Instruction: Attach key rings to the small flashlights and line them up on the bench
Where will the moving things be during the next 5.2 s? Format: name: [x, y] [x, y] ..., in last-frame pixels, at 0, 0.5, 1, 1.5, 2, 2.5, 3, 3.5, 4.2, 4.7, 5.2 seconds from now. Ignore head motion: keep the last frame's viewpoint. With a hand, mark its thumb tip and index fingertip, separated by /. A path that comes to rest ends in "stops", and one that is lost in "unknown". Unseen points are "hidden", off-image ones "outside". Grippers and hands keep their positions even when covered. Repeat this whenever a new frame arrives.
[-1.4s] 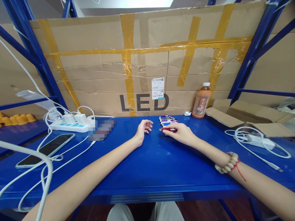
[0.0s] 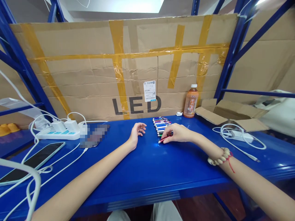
red pen-shaped flashlight: [165, 138] [163, 131] [163, 132] [164, 130] [164, 132] [162, 133] stops
right hand: [163, 142]/[162, 139] [158, 133]/[158, 135] [159, 134]/[157, 133] [159, 131]/[158, 130] [158, 133]/[158, 133] [158, 135]/[156, 133] [157, 137]/[156, 134] [158, 135]/[156, 133] [158, 134]/[157, 133] [157, 137]/[157, 136] [157, 138]/[159, 135]

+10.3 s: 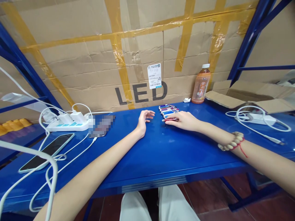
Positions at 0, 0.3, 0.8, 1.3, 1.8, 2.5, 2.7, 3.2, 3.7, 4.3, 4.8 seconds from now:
red pen-shaped flashlight: [170, 120] [170, 120] [171, 121] [170, 120] [174, 120] [174, 125] [173, 125] [173, 125] [173, 125] [172, 126] [169, 126]
bunch of multicolored pen-shaped flashlights: [168, 110] [168, 110] [168, 110] [168, 110] [168, 110] [168, 110] [168, 110] [168, 110] [168, 110] [168, 110] [173, 115]
left hand: [146, 110]/[154, 114] [147, 110]/[155, 114] [147, 110]/[155, 114] [147, 110]/[155, 114] [147, 110]/[154, 114] [146, 111]/[153, 113] [146, 111]/[153, 113] [155, 114]/[158, 116] [170, 127]/[174, 122] [170, 128]/[174, 121] [177, 106]/[174, 104]
right hand: [165, 122]/[164, 121] [165, 122]/[164, 121] [165, 124]/[165, 123] [165, 122]/[164, 121] [171, 123]/[170, 124] [171, 126]/[166, 110] [170, 132]/[164, 112] [171, 131]/[163, 111] [182, 118]/[184, 115] [192, 126]/[189, 125] [177, 130]/[181, 106]

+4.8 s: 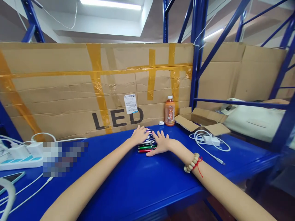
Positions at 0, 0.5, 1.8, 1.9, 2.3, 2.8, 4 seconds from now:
red pen-shaped flashlight: [146, 151] [142, 150] [115, 155] [114, 157] [113, 159] [113, 158] [111, 157]
bunch of multicolored pen-shaped flashlights: [147, 141] [145, 140] [115, 146] [114, 146] [116, 147] [114, 148] [112, 148]
left hand: [149, 132]/[148, 129] [151, 131]/[151, 129] [121, 137]/[125, 133] [121, 133]/[126, 130] [128, 132]/[132, 131] [125, 133]/[127, 132] [118, 135]/[120, 134]
right hand: [146, 158]/[153, 131] [144, 152]/[150, 132] [105, 159]/[116, 138] [106, 159]/[117, 138] [107, 158]/[117, 137] [107, 158]/[115, 138] [104, 160]/[114, 139]

